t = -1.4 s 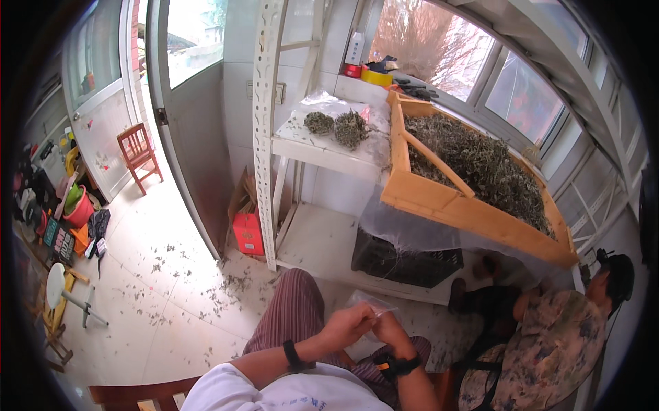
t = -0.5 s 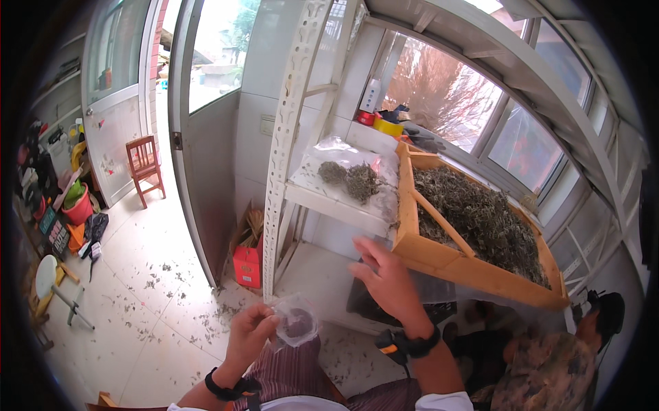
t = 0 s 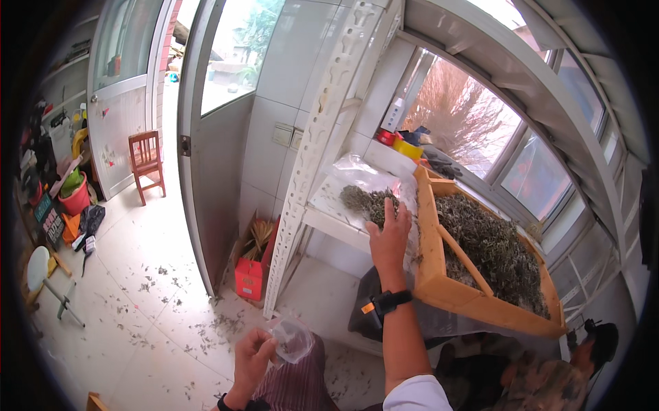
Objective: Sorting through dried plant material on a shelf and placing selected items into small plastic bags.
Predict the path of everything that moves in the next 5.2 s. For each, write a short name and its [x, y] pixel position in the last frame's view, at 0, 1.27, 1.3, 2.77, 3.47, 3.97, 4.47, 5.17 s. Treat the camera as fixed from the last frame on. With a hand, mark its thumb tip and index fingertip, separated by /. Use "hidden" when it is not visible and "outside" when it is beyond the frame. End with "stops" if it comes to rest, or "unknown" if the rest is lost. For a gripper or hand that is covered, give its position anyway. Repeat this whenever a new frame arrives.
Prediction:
clear plastic zip bag: [290, 340] [292, 344] [292, 343] [322, 376] [330, 373] [341, 373] [334, 380] [342, 376]
clump of dried leaves: [381, 210] [383, 223] [376, 226] [324, 379] [322, 378] [329, 375] [323, 384] [329, 375]
left hand: [273, 339]/[271, 345] [279, 341]/[278, 346] [280, 341]/[279, 346] [357, 397]/[354, 394] [358, 403]/[356, 400] stops
right hand: [370, 226]/[388, 201] [389, 229]/[390, 213] [386, 233]/[387, 217] [345, 379]/[337, 368] [341, 382]/[340, 363] [347, 382]/[352, 375] [343, 397]/[336, 377] [349, 390]/[343, 371]

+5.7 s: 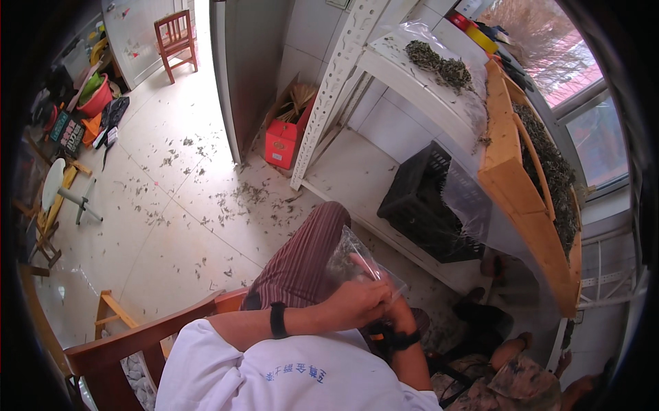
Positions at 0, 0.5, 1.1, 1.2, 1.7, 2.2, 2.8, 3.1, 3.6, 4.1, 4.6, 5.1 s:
clear plastic zip bag: [360, 263] [386, 259] [353, 234] [349, 225] [303, 204] [274, 203] [269, 204] [273, 202] [279, 203] [319, 207] [374, 257] [369, 289]
clump of dried leaves: [345, 262] hidden hidden hidden [294, 197] [267, 198] [258, 200] [263, 202] hidden hidden hidden hidden
clump of dried leaves: [453, 74] [453, 74] [453, 74] [453, 74] [453, 74] [453, 74] [449, 88] [449, 86] [474, 75] [452, 83] [410, 246] [386, 285]
left hand: [387, 308]/[382, 302] [373, 261]/[368, 265] [350, 242]/[346, 240] [349, 238]/[346, 235] [284, 193]/[283, 196] [257, 196]/[256, 201] [251, 200]/[251, 204] [254, 200]/[253, 204] [265, 199]/[265, 204] [304, 192]/[302, 193] [361, 242]/[358, 243] [365, 270]/[362, 271]
right hand: [358, 286]/[353, 258] [379, 279]/[370, 263] [352, 256]/[356, 220] [350, 253]/[351, 217] [402, 165]/[400, 148] [452, 91]/[462, 66] [452, 92]/[442, 76] [454, 88]/[447, 78] [470, 72]/[478, 66] [460, 85]/[457, 71] [419, 248]/[415, 226] [386, 289]/[389, 270]

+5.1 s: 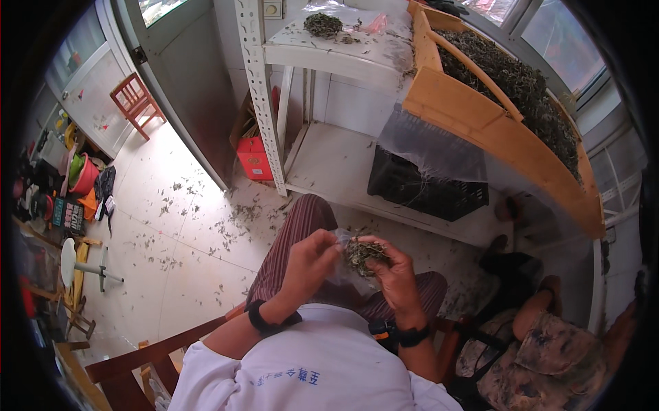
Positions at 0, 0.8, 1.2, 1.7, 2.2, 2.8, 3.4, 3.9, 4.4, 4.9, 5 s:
clear plastic zip bag: [348, 265] [319, 243] [336, 242] [340, 243] [331, 247] [330, 267] [312, 254] [307, 252] [304, 255] [295, 249] [294, 247]
clump of dried leaves: [364, 256] [353, 256] [347, 257] [347, 250] [329, 248] hidden hidden [308, 246] [304, 250] [294, 248] [292, 246]
left hand: [338, 246]/[336, 249] [338, 263]/[337, 261] [357, 293]/[364, 278] [357, 287]/[357, 280] [345, 277]/[347, 269] [318, 255]/[321, 253] [298, 236]/[299, 234] [284, 241]/[286, 225] [294, 233]/[294, 227] [284, 229]/[284, 225] [283, 226]/[282, 222]
right hand: [365, 260]/[361, 240] [336, 269]/[328, 258] [352, 260]/[346, 253] [364, 251]/[354, 246] [344, 266]/[338, 253] [338, 276]/[321, 264] [321, 271]/[313, 261] [314, 277]/[300, 273] [313, 284]/[307, 277] [330, 266]/[312, 252] [340, 245]/[322, 229]

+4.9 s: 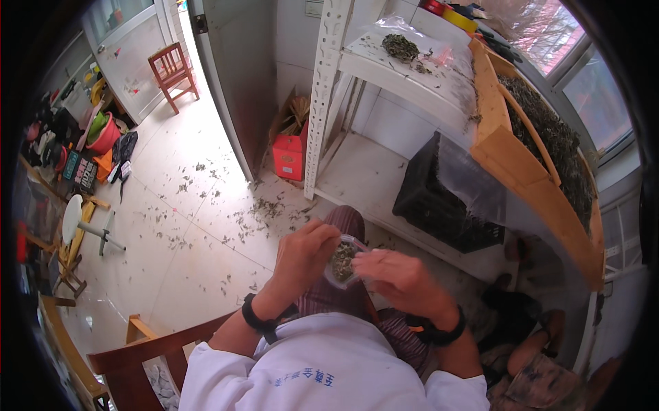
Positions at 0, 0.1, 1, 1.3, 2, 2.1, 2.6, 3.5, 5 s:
clear plastic zip bag: [343, 262] [340, 260] [285, 258] [274, 251] [288, 247] [294, 245] [333, 250] [349, 253] [335, 257]
clump of dried leaves: [342, 261] [338, 258] [284, 258] [274, 254] [287, 248] [293, 246] [331, 253] hidden hidden
small ball of dried leaves: [399, 47] [399, 47] [399, 47] [399, 57] [396, 51] [412, 51] [421, 99] [374, 262] hidden
left hand: [333, 241]/[334, 237] [333, 238]/[333, 233] [268, 240]/[267, 239] [262, 238]/[262, 236] [279, 230]/[279, 227] [286, 227]/[284, 226] [326, 226]/[322, 224] [359, 256]/[356, 253] [338, 267]/[338, 261]
right hand: [374, 284]/[363, 269] [391, 267]/[380, 250] [401, 56]/[429, 53] [397, 44]/[423, 48] [388, 56]/[388, 53] [403, 52]/[403, 50] [441, 91]/[432, 83] [365, 267]/[364, 253] [350, 267]/[355, 248]

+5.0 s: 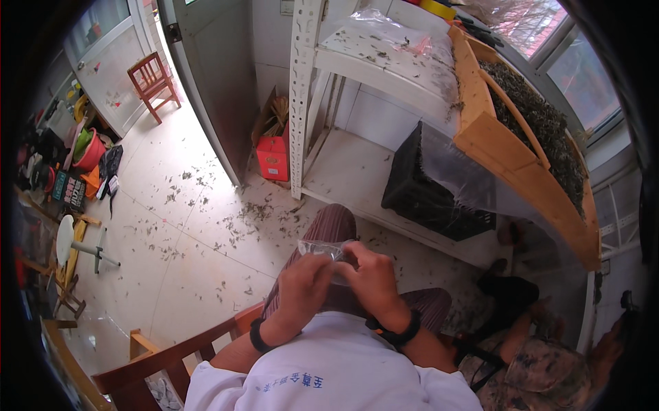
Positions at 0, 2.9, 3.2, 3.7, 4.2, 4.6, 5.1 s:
clear plastic zip bag: [324, 257] [405, 231] [397, 201] [411, 190] [405, 162] [362, 42] [394, 46]
left hand: [328, 266]/[327, 261] [404, 225]/[403, 190] [399, 187]/[395, 163] [413, 208]/[402, 164] [397, 165]/[394, 135] [361, 32]/[357, 27] [393, 33]/[389, 33]
right hand: [341, 266]/[344, 246] [424, 247]/[428, 199] [414, 253]/[425, 205] [411, 252]/[422, 201] [435, 259]/[439, 220] [454, 282]/[457, 254] [461, 293]/[461, 275]

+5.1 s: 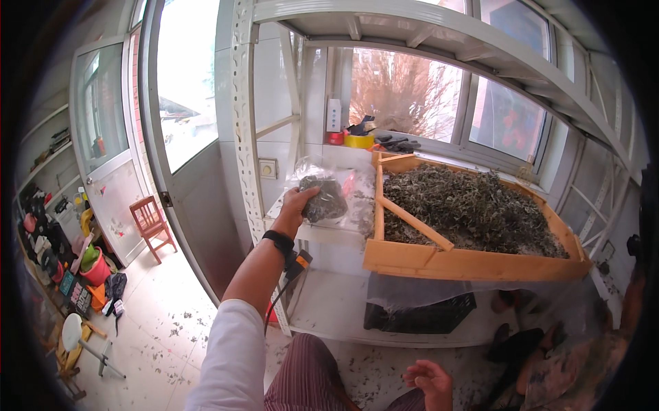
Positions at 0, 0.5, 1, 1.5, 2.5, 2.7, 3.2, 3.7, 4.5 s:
left hand: [316, 187]/[315, 187] [320, 189]/[308, 196] [335, 199]/[331, 191] [384, 259]/[383, 234] [395, 250]/[393, 241] stops
right hand: [418, 376]/[418, 362] [423, 373]/[423, 360] [451, 343]/[451, 329] [500, 264]/[502, 252] [488, 257]/[488, 237] [483, 252]/[478, 233] [485, 228]/[482, 206] [477, 235]/[475, 218] [494, 210]/[498, 195]

